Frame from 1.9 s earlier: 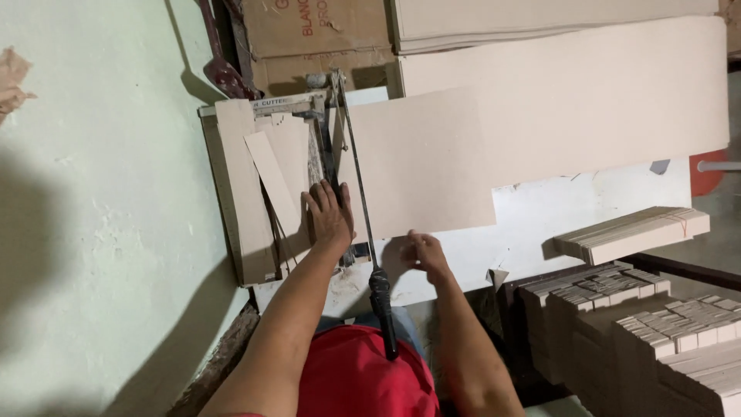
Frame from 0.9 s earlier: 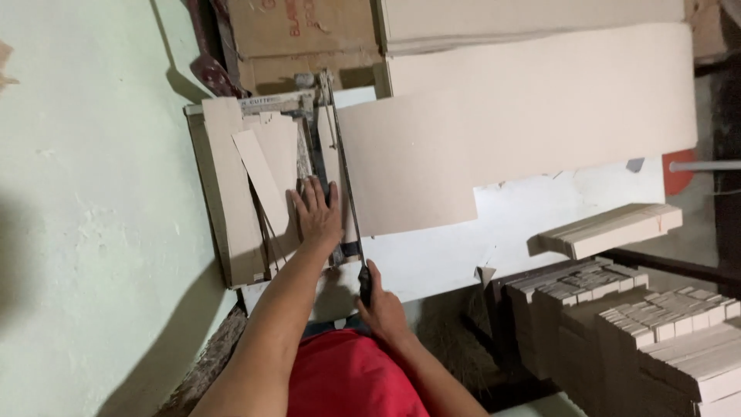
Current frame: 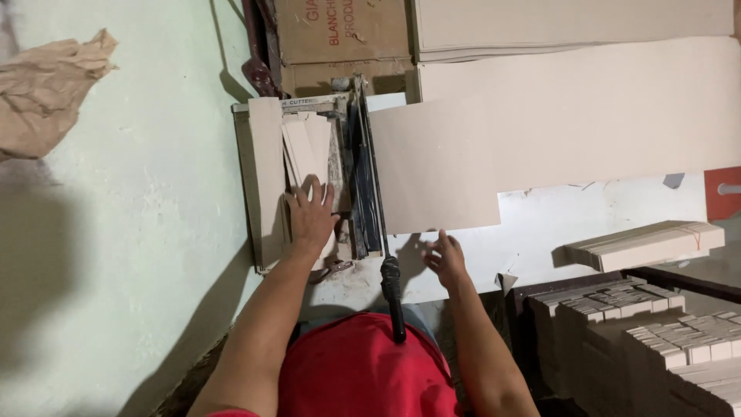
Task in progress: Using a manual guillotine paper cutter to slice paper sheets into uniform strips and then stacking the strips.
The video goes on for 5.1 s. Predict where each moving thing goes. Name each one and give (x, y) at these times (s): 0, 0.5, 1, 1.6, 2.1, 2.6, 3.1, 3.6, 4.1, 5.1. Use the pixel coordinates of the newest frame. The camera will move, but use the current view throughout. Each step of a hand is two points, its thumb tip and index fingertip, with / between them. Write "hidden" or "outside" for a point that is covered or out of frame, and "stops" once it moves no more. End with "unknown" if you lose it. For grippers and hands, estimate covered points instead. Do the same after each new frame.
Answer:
beige paper sheet: (434, 167) (427, 185) (419, 161) (425, 159) (426, 164) (413, 163) (411, 164) (416, 162) (419, 160) (404, 171)
guillotine cutter blade arm with black handle: (386, 250) (386, 250) (386, 250) (378, 203) (386, 250) (386, 250) (386, 250) (378, 203) (384, 222) (385, 249)
left hand: (339, 216)/(328, 186) (324, 208)/(328, 190) (365, 221)/(355, 184) (363, 221)/(360, 176) (345, 247)/(343, 246) (363, 218)/(363, 196) (365, 224)/(352, 185) (363, 222)/(358, 177) (372, 226)/(372, 220) (372, 222)/(362, 180)
right hand: (441, 228)/(447, 236) (425, 243)/(422, 252) (418, 221)/(412, 239) (380, 283)/(393, 254) (440, 221)/(454, 230) (422, 229)/(419, 237) (399, 244)/(403, 247) (378, 279)/(392, 259) (395, 263)/(404, 245) (416, 229)/(415, 236)

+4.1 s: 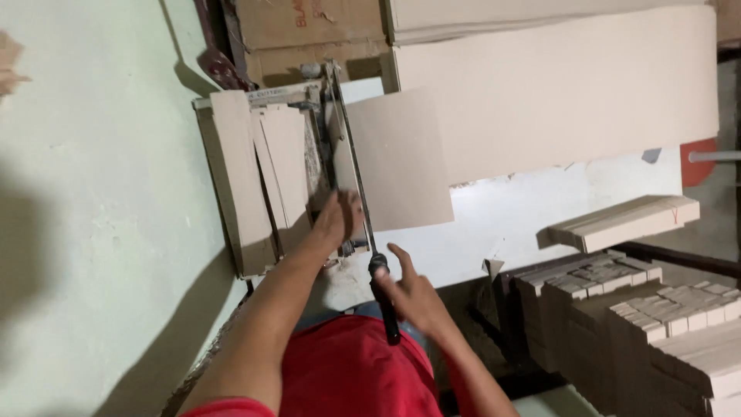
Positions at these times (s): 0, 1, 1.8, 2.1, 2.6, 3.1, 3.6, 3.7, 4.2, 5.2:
beige paper sheet: (401, 159) (386, 168) (388, 159) (390, 158) (393, 167) (379, 171) (372, 168) (370, 163) (367, 168) (384, 174)
guillotine cutter blade arm with black handle: (368, 226) (371, 248) (356, 196) (357, 195) (374, 247) (374, 247) (374, 247) (374, 247) (361, 224) (370, 255)
left hand: (356, 226)/(356, 219) (355, 223)/(342, 179) (349, 223)/(339, 176) (348, 222)/(340, 175) (317, 257)/(319, 247) (344, 218)/(342, 193) (349, 220)/(336, 175) (344, 223)/(337, 170) (332, 220)/(336, 170) (355, 246)/(342, 248)
right hand: (381, 270)/(390, 247) (402, 225)/(400, 232) (373, 284)/(376, 254) (364, 281)/(376, 255) (426, 211)/(449, 196) (417, 219)/(421, 205) (394, 239)/(408, 218) (361, 283)/(391, 240) (359, 298)/(378, 262) (394, 231)/(415, 221)

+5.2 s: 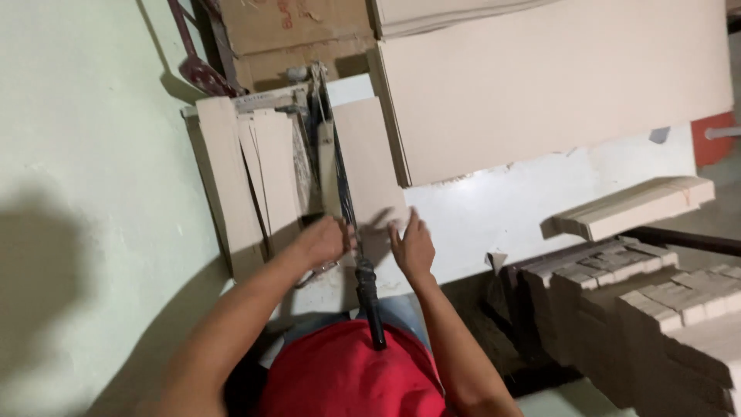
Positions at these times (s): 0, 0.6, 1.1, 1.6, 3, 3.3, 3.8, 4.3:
beige paper sheet: (370, 168) (382, 170) (357, 170) (357, 170) (370, 165) (352, 189) (343, 166) (355, 165)
guillotine cutter blade arm with black handle: (359, 248) (359, 248) (359, 248) (359, 248) (359, 248) (359, 248) (359, 248) (349, 196)
left hand: (351, 243)/(339, 246) (299, 248)/(299, 245) (331, 220)/(332, 193) (336, 221)/(320, 183) (299, 240)/(299, 240) (324, 221)/(326, 207) (341, 219)/(326, 176) (341, 222)/(331, 175)
right hand: (386, 225)/(408, 214) (418, 223)/(414, 215) (392, 212)/(390, 205) (371, 239)/(383, 217) (392, 210)/(395, 201) (375, 227)/(377, 221) (374, 210)/(372, 201) (361, 281)/(370, 256)

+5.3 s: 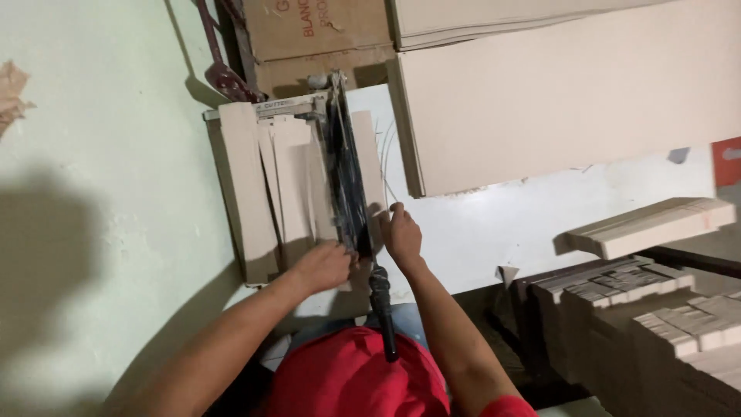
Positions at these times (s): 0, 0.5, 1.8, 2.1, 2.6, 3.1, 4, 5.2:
beige paper sheet: (368, 174) (386, 171) (347, 175) (350, 172) (351, 178) hidden hidden hidden
guillotine cutter blade arm with black handle: (374, 257) (374, 257) (371, 253) (364, 197) (365, 243) (372, 269) (372, 247) (372, 247)
thin curled paper trimmings: (384, 162) (384, 162) (384, 162) (384, 162) (384, 162) (384, 162) (384, 182) hidden
left hand: (338, 256)/(329, 263) (316, 258)/(315, 257) (337, 223)/(341, 174) (348, 226)/(343, 178) (367, 226)/(373, 208) (311, 255)/(312, 249) (310, 343)/(312, 327) (347, 354)/(337, 342)
right hand: (381, 216)/(392, 212) (388, 219)/(394, 216) (361, 279)/(386, 246) (377, 288)/(383, 263) (360, 302)/(379, 270) (382, 293)/(392, 272) (402, 233)/(401, 231) (532, 355)/(535, 342)

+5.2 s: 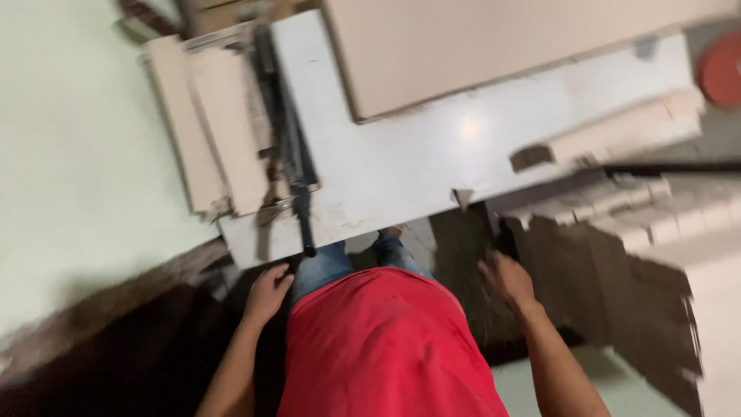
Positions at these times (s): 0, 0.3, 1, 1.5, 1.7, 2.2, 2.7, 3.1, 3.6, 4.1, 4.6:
stack of beige paper strips: (229, 130) (229, 130) (234, 125) (240, 129) (236, 127) (231, 124) (241, 125) (227, 125) (192, 114) (198, 128) (200, 130)
left hand: (291, 273)/(286, 266) (251, 229)/(246, 218) (233, 150)/(202, 135) (229, 152)/(208, 136) (226, 149)/(208, 134) (217, 145)/(206, 132) (224, 145)/(212, 128) (176, 117)/(186, 114) (129, 109)/(150, 119) (173, 122)/(155, 126) (173, 122)/(154, 123)
right hand: (481, 269)/(489, 259) (378, 164)/(383, 146) (215, 126)/(246, 120) (215, 129)/(241, 133) (205, 127)/(240, 131) (183, 116)/(237, 126) (200, 119)/(241, 128) (170, 103)/(232, 114) (160, 116)/(206, 116) (238, 127)/(245, 124) (224, 126)/(235, 114)

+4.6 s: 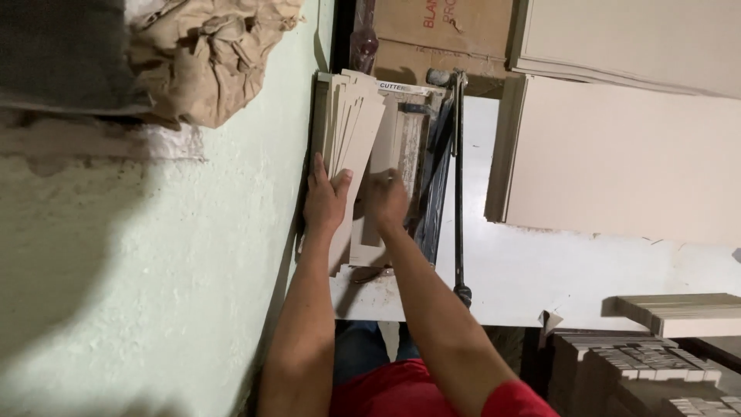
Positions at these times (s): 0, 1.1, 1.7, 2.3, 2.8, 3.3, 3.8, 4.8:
stack of beige paper strips: (344, 168) (366, 218) (369, 291) (574, 340) (578, 345) (538, 296) (542, 286) (587, 310)
left hand: (348, 169)/(316, 153) (368, 218)/(342, 216) (398, 310)/(376, 291) outside/(506, 362) (561, 383)/(560, 322) (509, 313)/(535, 279) (541, 308)/(540, 264) (576, 349)/(596, 291)
right hand: (379, 181)/(392, 171) (364, 234)/(370, 223) (379, 306)/(375, 288) outside/(622, 391) (576, 379)/(558, 345) (556, 363)/(557, 343) (540, 307)/(581, 283) (598, 337)/(591, 319)

